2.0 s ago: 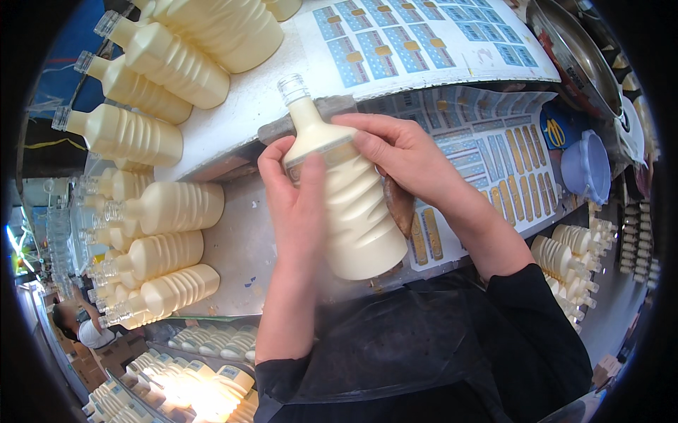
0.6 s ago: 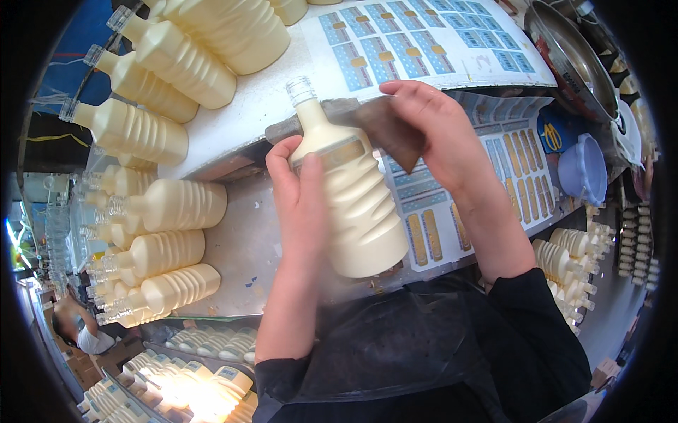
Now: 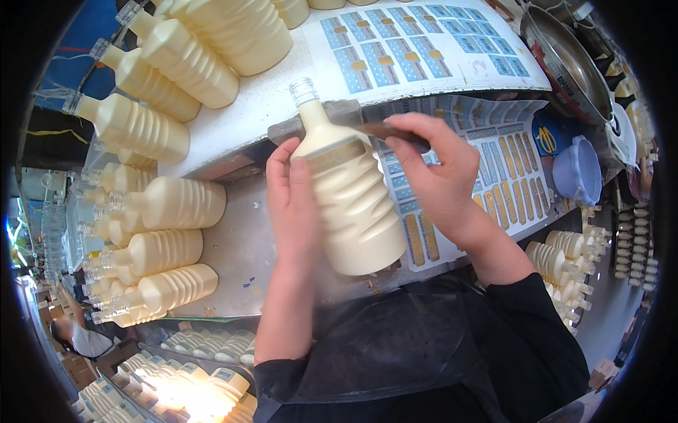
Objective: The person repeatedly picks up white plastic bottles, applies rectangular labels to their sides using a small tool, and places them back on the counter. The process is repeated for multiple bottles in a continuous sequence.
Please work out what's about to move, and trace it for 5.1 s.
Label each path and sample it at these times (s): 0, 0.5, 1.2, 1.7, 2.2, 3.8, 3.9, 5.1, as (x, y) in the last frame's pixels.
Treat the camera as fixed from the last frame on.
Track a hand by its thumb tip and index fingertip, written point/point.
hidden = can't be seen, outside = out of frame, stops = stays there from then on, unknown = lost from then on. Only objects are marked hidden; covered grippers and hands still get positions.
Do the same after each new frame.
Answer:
flat brown scraper: (388, 132) (386, 200) (379, 201) (383, 197) (386, 198) (406, 195) (407, 195) (398, 122)
left hand: (298, 157)/(300, 142) (290, 158)/(306, 143) (297, 155)/(309, 141) (280, 159)/(310, 146) (305, 153)/(312, 144) (322, 152)/(315, 143) (316, 152)/(314, 146) (299, 158)/(301, 149)
right hand: (394, 140)/(392, 117) (352, 144)/(350, 131) (335, 152)/(348, 127) (339, 151)/(347, 125) (342, 148)/(348, 122) (360, 146)/(364, 131) (363, 147)/(366, 132) (405, 124)/(396, 114)

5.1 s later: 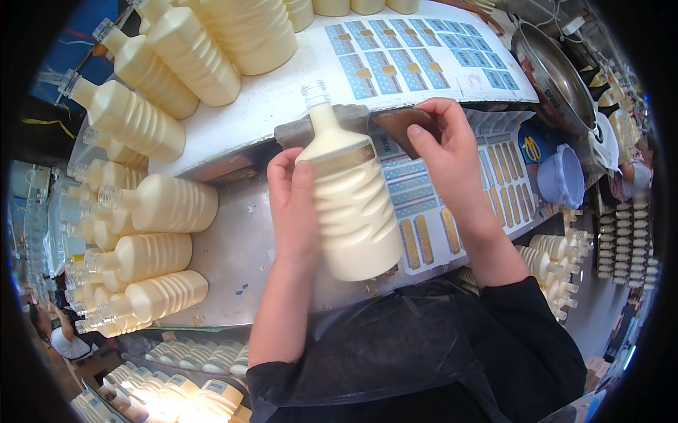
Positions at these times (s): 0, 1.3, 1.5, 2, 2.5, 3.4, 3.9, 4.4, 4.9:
flat brown scraper: (403, 128) (323, 116) (306, 115) (374, 114) (324, 120) (371, 103) (373, 113) (360, 114) (393, 136)
left hand: (303, 160)/(303, 151) (273, 172)/(306, 153) (282, 167)/(308, 152) (310, 166)/(306, 152) (289, 167)/(309, 151) (296, 158)/(316, 153) (285, 163)/(304, 153) (377, 216)/(332, 163) (365, 211)/(295, 161)
right hand: (409, 130)/(401, 120) (317, 209)/(306, 200) (319, 131)/(315, 87) (383, 114)/(377, 83) (333, 135)/(326, 97) (380, 114)/(376, 79) (384, 120)/(385, 88) (370, 120)/(370, 86) (396, 117)/(382, 108)

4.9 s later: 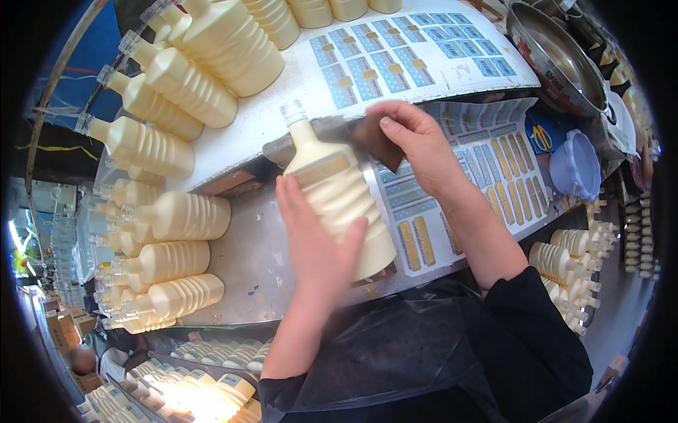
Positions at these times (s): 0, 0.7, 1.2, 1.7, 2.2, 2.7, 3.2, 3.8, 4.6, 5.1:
flat brown scraper: (377, 142) (384, 193) (384, 183) (356, 178) (354, 172) (352, 165) (446, 150) hidden hidden (425, 266)
blue rectangular label with gold emblem: (415, 66) (415, 66) (415, 66) (415, 66) (415, 66) (415, 66) (415, 66) (419, 74) (353, 256) (359, 248)
left hand: (355, 217)/(285, 175) (285, 168)/(299, 164) (287, 179)/(292, 165) (354, 221)/(292, 179) (357, 212)/(303, 175) (352, 224)/(306, 178) (344, 233)/(289, 194) (345, 241)/(294, 209) (337, 247)/(307, 216) (326, 248)/(306, 217)
right hand: (377, 122)/(365, 115) (340, 148)/(330, 147) (363, 139)/(347, 140) (376, 182)/(369, 167) (303, 236)/(285, 219) (361, 162)/(360, 136) (434, 105)/(429, 107) (442, 105)/(432, 89) (403, 250)/(381, 253) (383, 231)/(380, 211)

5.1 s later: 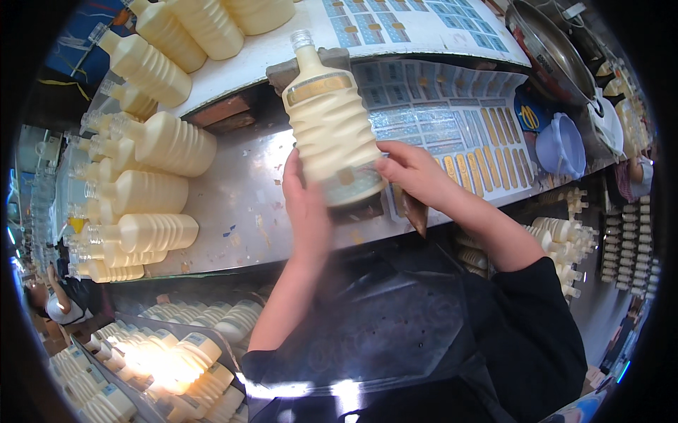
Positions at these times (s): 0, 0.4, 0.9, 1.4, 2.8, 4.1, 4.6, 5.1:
left hand: (315, 173)/(296, 149) (333, 171)/(297, 150) (313, 174)/(297, 151) (340, 178)/(298, 153) (309, 184)/(298, 154) (303, 183)/(298, 157) (320, 183)/(303, 158) (347, 203)/(305, 159)
right hand: (373, 167)/(370, 153) (367, 175)/(361, 162) (375, 158)/(362, 159) (364, 177)/(361, 158) (370, 168)/(364, 157) (380, 162)/(364, 150) (372, 167)/(362, 145) (397, 155)/(383, 145)

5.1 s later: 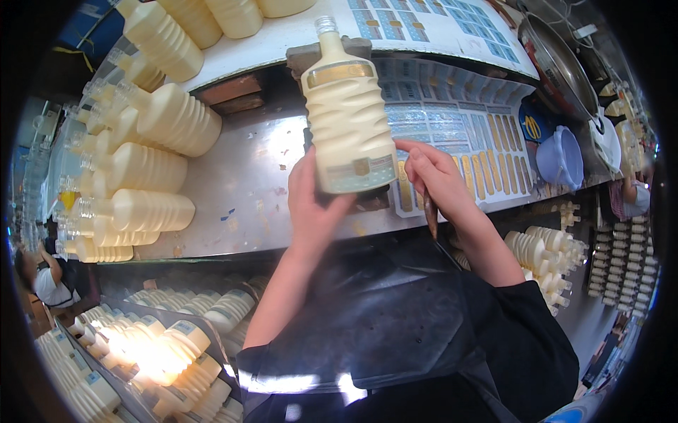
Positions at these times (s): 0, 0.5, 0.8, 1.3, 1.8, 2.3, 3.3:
flat brown scraper: (430, 213) (432, 210) (434, 211) (441, 227) (434, 234) (419, 218) (417, 220)
blue rectangular label with gold emblem: (360, 171) (376, 168) (374, 167) (353, 173) (342, 176) (354, 176) (356, 177)
left hand: (353, 194)/(314, 146) (366, 190)/(326, 145) (364, 191)/(324, 146) (346, 192)/(310, 148) (338, 188)/(306, 147) (324, 180)/(305, 149) (330, 171)/(309, 152)
right hand: (408, 149)/(392, 139) (412, 147)/(392, 145) (413, 147)/(393, 144) (417, 158)/(391, 150) (404, 171)/(384, 147) (385, 165)/(375, 150) (378, 168)/(375, 152)

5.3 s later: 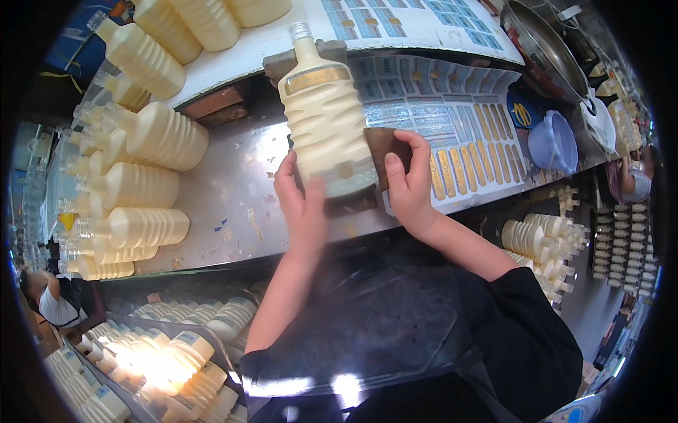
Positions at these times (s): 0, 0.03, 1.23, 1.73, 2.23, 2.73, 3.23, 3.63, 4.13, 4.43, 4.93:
flat brown scraper: (385, 153) (384, 152) hidden hidden (364, 179) (382, 181) (384, 182) (352, 196) (384, 177) (345, 199) hidden
blue rectangular label with gold emblem: (345, 177) (345, 176) (351, 169) (346, 172) (333, 181) (341, 178) (342, 178) (326, 180) (341, 174) (341, 172) hidden
left hand: (313, 178)/(290, 153) (313, 178)/(290, 153) (337, 188)/(302, 154) (333, 189)/(301, 156) (335, 198)/(296, 159) (315, 172)/(286, 147) (310, 172)/(288, 148) (300, 172)/(288, 149) (308, 174)/(286, 151) (335, 190)/(293, 154) (338, 180)/(306, 151)
right hand: (385, 160)/(396, 131) (386, 156)/(398, 128) (357, 208)/(348, 195) (356, 213)/(337, 201) (374, 178)/(372, 150) (389, 173)/(391, 150) (387, 176)/(387, 159) (361, 192)/(360, 166) (390, 167)/(392, 150) (371, 201)/(363, 193) (346, 218)/(334, 205)

